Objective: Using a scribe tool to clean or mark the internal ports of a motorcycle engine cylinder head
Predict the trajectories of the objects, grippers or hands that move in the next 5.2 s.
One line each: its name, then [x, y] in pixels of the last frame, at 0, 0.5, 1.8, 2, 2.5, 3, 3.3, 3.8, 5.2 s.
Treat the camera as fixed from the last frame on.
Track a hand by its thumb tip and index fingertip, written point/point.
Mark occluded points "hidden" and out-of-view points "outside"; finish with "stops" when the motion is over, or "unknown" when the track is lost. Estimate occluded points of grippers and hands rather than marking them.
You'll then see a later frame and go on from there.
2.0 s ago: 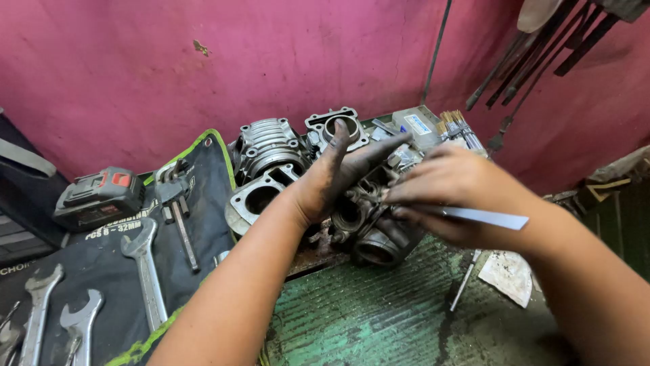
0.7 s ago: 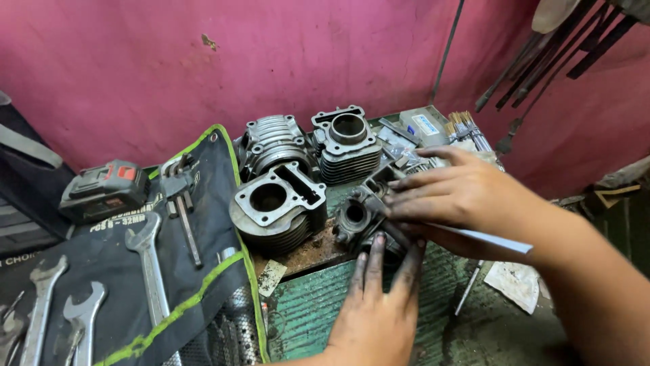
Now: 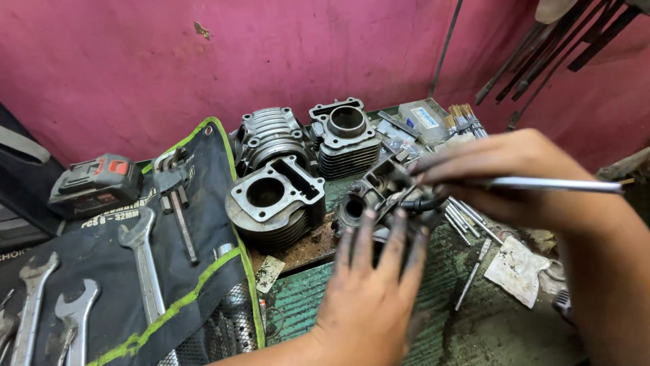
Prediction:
dark metal cylinder head: [384, 208] [398, 212] [400, 211] [397, 209] stops
long metal scribe tool: [518, 183] [463, 183] [490, 163] [504, 164] [485, 160] [541, 173] [554, 180] [548, 173] [540, 193]
left hand: [430, 318]/[425, 230] [407, 257]/[372, 183] [412, 259]/[368, 175] [430, 263]/[362, 172] [405, 251]/[365, 168] [410, 243]/[361, 160] [396, 242]/[366, 159] [397, 244]/[371, 154] [399, 240]/[373, 155]
right hand: [445, 196]/[420, 183] [426, 196]/[415, 193] [448, 186]/[438, 179] [451, 188]/[428, 180] [445, 184]/[428, 173] [489, 190]/[461, 191] [490, 210]/[463, 201] [480, 201]/[457, 191] [456, 207]/[436, 207]

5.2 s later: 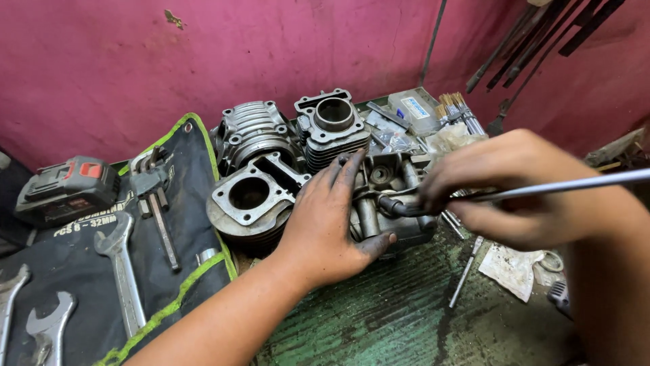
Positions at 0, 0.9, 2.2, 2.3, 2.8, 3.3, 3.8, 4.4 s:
long metal scribe tool: [538, 189] [465, 174] [447, 162] [442, 165] [441, 161] [437, 172] [467, 163] [438, 152]
left hand: [391, 239]/[362, 151] [400, 237]/[349, 145] [400, 237]/[350, 145] [401, 239]/[351, 145] [403, 242]/[352, 147] [401, 241]/[353, 147] [400, 241]/[350, 147] [401, 240]/[339, 135]
right hand: [450, 206]/[428, 206] [417, 188]/[403, 173] [407, 176]/[401, 173] [401, 191]/[397, 181] [403, 173]/[392, 165] [401, 192]/[392, 186] [411, 171]/[393, 162] [388, 185]/[389, 178]

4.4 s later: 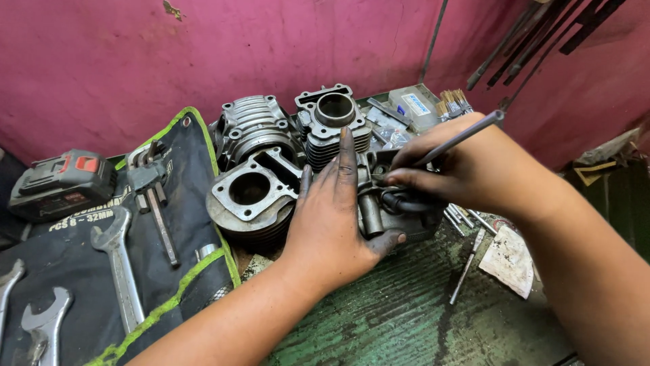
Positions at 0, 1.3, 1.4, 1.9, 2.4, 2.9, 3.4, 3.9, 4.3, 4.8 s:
long metal scribe tool: [442, 148] [469, 129] [443, 136] [436, 154] [476, 138] [447, 163] [444, 176] [463, 154] [458, 141] [447, 148]
left hand: [403, 237]/[342, 130] [405, 237]/[345, 130] [403, 236]/[345, 131] [402, 235]/[344, 131] [403, 232]/[344, 131] [403, 233]/[342, 130] [402, 238]/[327, 124] [403, 236]/[330, 127] stops
right hand: [391, 182]/[392, 174] [386, 142]/[390, 140] [379, 163]/[384, 156] [374, 157]/[378, 144] [403, 159]/[399, 149] [397, 174]/[392, 164] [389, 180]/[373, 172] [391, 161]/[376, 158] [386, 148]/[377, 140] [384, 167]/[370, 157]

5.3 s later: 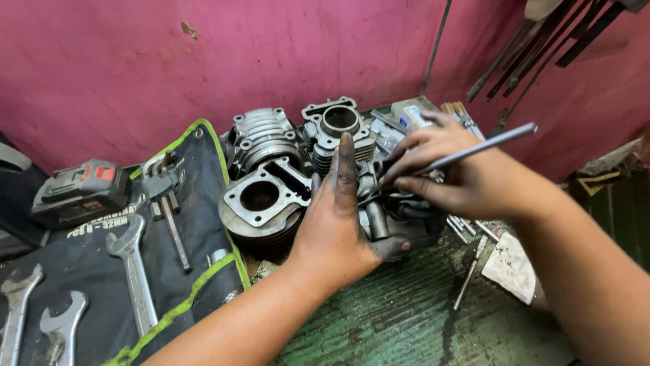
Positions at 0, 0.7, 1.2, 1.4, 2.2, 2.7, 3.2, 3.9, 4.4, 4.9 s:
long metal scribe tool: [455, 158] [464, 166] [462, 143] [431, 162] [449, 133] [439, 160] [436, 149] [462, 131] [490, 123] [492, 125]
left hand: [408, 246]/[339, 138] [408, 245]/[348, 139] [405, 243]/[339, 138] [405, 242]/[327, 133] [400, 243]/[331, 133] [398, 241]/[331, 134] [402, 243]/[338, 136] [402, 243]/[347, 139] [408, 247]/[372, 149] [412, 260]/[389, 164]
right hand: [399, 189]/[385, 186] [411, 195]/[398, 192] [401, 176]/[393, 170] [374, 193]/[370, 187] [401, 166]/[397, 162] [382, 189]/[374, 182] [392, 179]/[389, 177] [418, 160]/[412, 151] [437, 149]/[426, 136] [440, 166]/[433, 158]

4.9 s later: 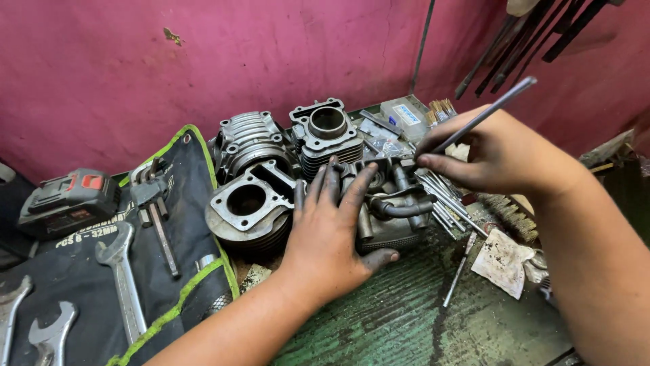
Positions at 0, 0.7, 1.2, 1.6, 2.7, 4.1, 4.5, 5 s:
dark metal cylinder head: [379, 204] [378, 204] [377, 205] [380, 206] [403, 212] [384, 195] [379, 194] [377, 198]
long metal scribe tool: [472, 122] [468, 132] [469, 136] [488, 135] [459, 119] [509, 154] [455, 221] [464, 251]
left hand: [400, 259]/[373, 164] [387, 262]/[369, 183] [390, 266]/[372, 184] [380, 266]/[386, 186] [410, 272]/[373, 204] [352, 184]/[358, 146] [363, 190]/[373, 143] [375, 271]/[383, 148]
right hand: [423, 164]/[416, 157] [421, 166]/[413, 156] [428, 172]/[417, 161] [426, 172]/[418, 160] [404, 138]/[389, 142] [443, 161]/[417, 146] [426, 196]/[394, 184] [431, 237]/[398, 229]

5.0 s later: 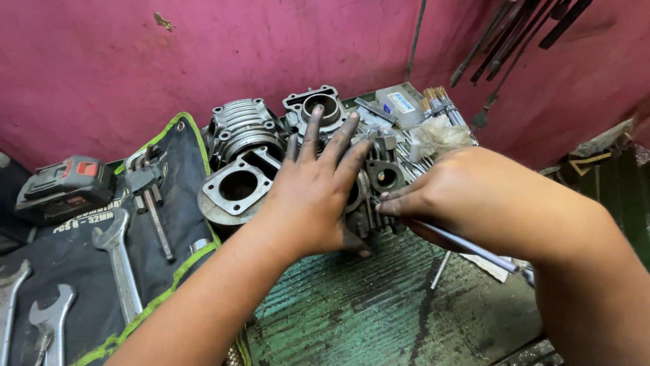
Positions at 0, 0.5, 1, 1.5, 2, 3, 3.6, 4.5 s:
long metal scribe tool: [449, 236] [459, 200] [451, 178] [438, 139] [430, 146] [429, 165] [415, 178] [409, 192]
left hand: [365, 257]/[372, 136] [353, 239]/[363, 138] [372, 266]/[363, 127] [389, 249]/[349, 133] [388, 254]/[349, 137] [359, 238]/[344, 130] [359, 238]/[344, 132] [350, 220]/[345, 132]
right hand: [417, 223]/[385, 215] [404, 183]/[376, 167] [404, 181]/[387, 171] [394, 151]/[387, 144] [383, 155]/[387, 151] [374, 204]/[368, 197] [366, 178]/[385, 177] [371, 233]/[397, 228]

